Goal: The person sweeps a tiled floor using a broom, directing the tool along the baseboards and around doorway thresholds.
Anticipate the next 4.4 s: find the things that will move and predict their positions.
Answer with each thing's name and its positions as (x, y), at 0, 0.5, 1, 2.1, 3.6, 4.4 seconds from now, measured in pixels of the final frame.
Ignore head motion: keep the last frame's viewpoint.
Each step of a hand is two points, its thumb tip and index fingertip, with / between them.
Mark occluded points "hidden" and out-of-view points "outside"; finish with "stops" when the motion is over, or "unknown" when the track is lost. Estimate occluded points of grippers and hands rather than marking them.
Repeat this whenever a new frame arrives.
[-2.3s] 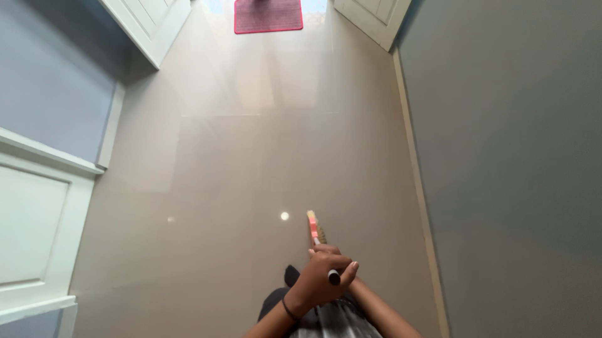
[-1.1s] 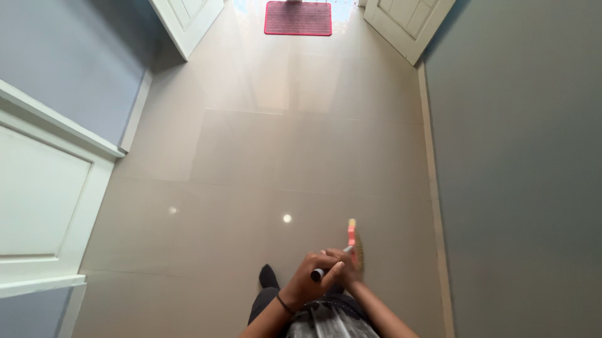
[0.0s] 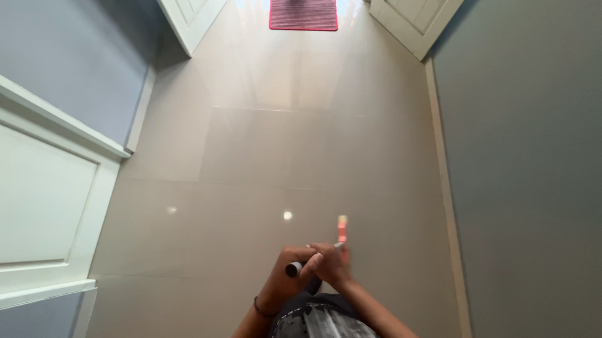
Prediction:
broom with white handle and pink-yellow head: (337, 246) (332, 249) (278, 235) (261, 240) (173, 212) (182, 219)
left hand: (318, 257)/(316, 266) (303, 254)/(296, 264) (274, 258)/(273, 266) (219, 246)/(212, 255) (152, 225)/(150, 237) (132, 213)/(132, 223)
right hand: (310, 251)/(311, 247) (306, 252)/(311, 255) (266, 243)/(275, 255) (245, 243)/(251, 250) (179, 226)/(184, 232) (179, 230)/(182, 229)

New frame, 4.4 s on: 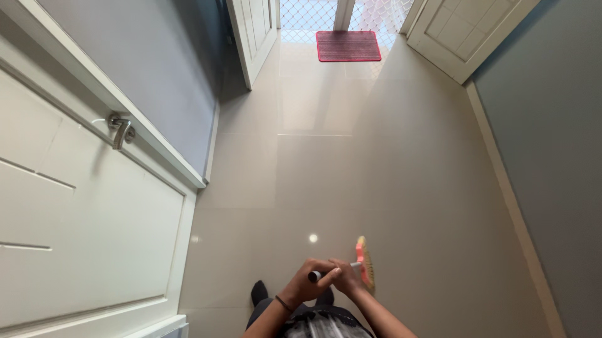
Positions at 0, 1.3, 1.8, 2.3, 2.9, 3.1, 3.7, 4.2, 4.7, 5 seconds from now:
broom with white handle and pink-yellow head: (354, 265) (288, 245) (289, 257) (208, 268) (190, 286) (210, 300) (188, 319) outside (185, 304) (193, 294)
left hand: (340, 271)/(334, 279) (283, 259)/(268, 272) (257, 267)/(253, 275) (241, 290)/(235, 298) (183, 317)/(174, 330) (169, 316)/(166, 328) outside outside (234, 312)/(225, 290) (238, 289)/(234, 299)
right hand: (328, 270)/(330, 269) (269, 260)/(276, 265) (268, 261)/(276, 266) (217, 284)/(224, 291) (190, 298)/(196, 305) (190, 304)/(198, 303) (191, 327)/(197, 330) outside (219, 317)/(231, 330) (228, 318)/(246, 328)

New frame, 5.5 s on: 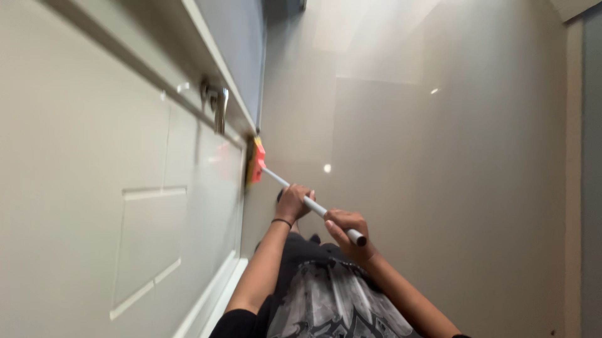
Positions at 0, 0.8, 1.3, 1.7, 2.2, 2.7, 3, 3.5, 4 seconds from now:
broom with white handle and pink-yellow head: (287, 185) (312, 158) (372, 149) (386, 138) (383, 135) (387, 141) (418, 144) (483, 156) (480, 163)
left hand: (313, 193)/(307, 199) (332, 169)/(324, 173) (377, 164)/(367, 167) (392, 155)/(376, 159) (401, 153)/(386, 159) (396, 153)/(390, 158) (422, 156)/(413, 162) (473, 169)/(462, 168) (472, 172)/(458, 179)
right hand: (327, 222)/(336, 232) (344, 178)/(355, 189) (365, 170)/(375, 179) (388, 160)/(402, 171) (433, 156)/(439, 168) (431, 155)/(441, 162) (470, 174)/(486, 177) (482, 188)/(495, 191) (567, 218)/(575, 223)

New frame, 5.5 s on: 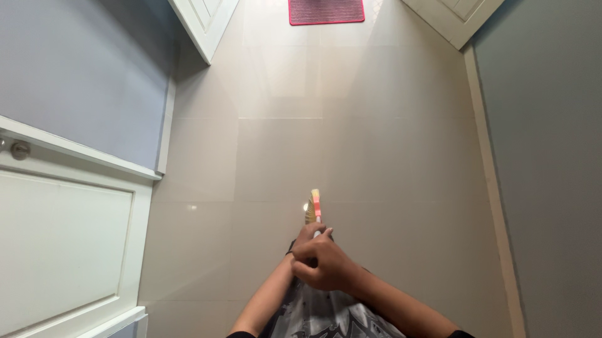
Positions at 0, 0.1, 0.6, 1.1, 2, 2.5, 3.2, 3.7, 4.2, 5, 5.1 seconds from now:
broom with white handle and pink-yellow head: (318, 222) (316, 219) (275, 229) (306, 221) (375, 214) (346, 216) (436, 219) (446, 227) (410, 238) (527, 248) (535, 249)
left hand: (329, 236)/(324, 227) (330, 230)/(323, 234) (305, 235)/(298, 238) (326, 220)/(322, 223) (388, 221)/(380, 228) (360, 219)/(353, 223) (435, 223)/(428, 225) (441, 233)/(437, 232) (417, 231)/(410, 236) (498, 242)/(497, 241) (504, 246)/(501, 244)
right hand: (297, 265)/(313, 270) (303, 264)/(316, 269) (318, 272)/(330, 283) (355, 248)/(363, 256) (398, 253)/(416, 260) (399, 252)/(416, 255) (469, 268)/(486, 273) (475, 276)/(490, 281) (494, 277)/(505, 285) (588, 321)/(600, 319) (573, 316)/(586, 318)

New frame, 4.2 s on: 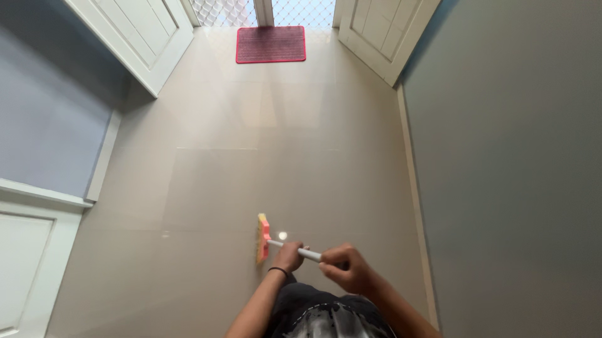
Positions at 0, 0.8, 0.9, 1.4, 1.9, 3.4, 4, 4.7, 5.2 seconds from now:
broom with white handle and pink-yellow head: (282, 245) (381, 248) (389, 250) (393, 257) (363, 262) (459, 300) (472, 257) (427, 191) (436, 184)
left hand: (307, 247)/(302, 252) (379, 254)/(379, 254) (382, 256)/(382, 256) (388, 253)/(390, 264) (370, 262)/(362, 265) (452, 313)/(451, 305) (503, 309)/(470, 310) (438, 200)/(425, 210) (440, 188)/(429, 197)
right hand: (324, 265)/(335, 273) (392, 297)/(404, 294) (390, 297)/(402, 298) (425, 323)/(441, 327) (440, 306)/(453, 311) (445, 317)/(455, 319) (426, 262)/(435, 267) (397, 207)/(406, 212) (403, 203)/(410, 203)

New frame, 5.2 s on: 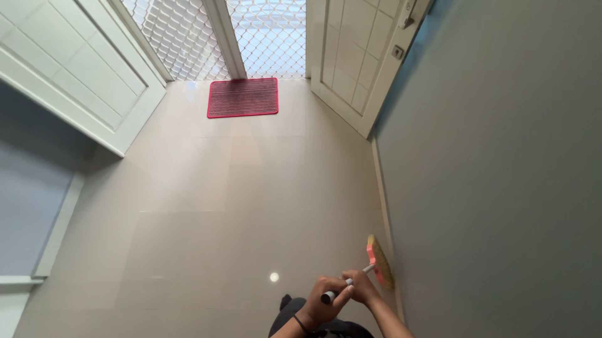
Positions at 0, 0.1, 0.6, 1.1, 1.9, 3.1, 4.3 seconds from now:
broom with white handle and pink-yellow head: (364, 271) (364, 273) (334, 260) (272, 251) (243, 252) (222, 211) (212, 202)
left hand: (352, 291)/(342, 300) (352, 293)/(343, 301) (326, 283)/(318, 293) (289, 276)/(283, 284) (258, 269)/(253, 279) (209, 226)/(208, 232) (169, 209)/(167, 208)
right hand: (342, 285)/(349, 284) (341, 286)/(349, 286) (318, 272)/(324, 274) (281, 274)/(286, 276) (254, 277)/(263, 280) (218, 221)/(225, 230) (202, 215)/(209, 220)

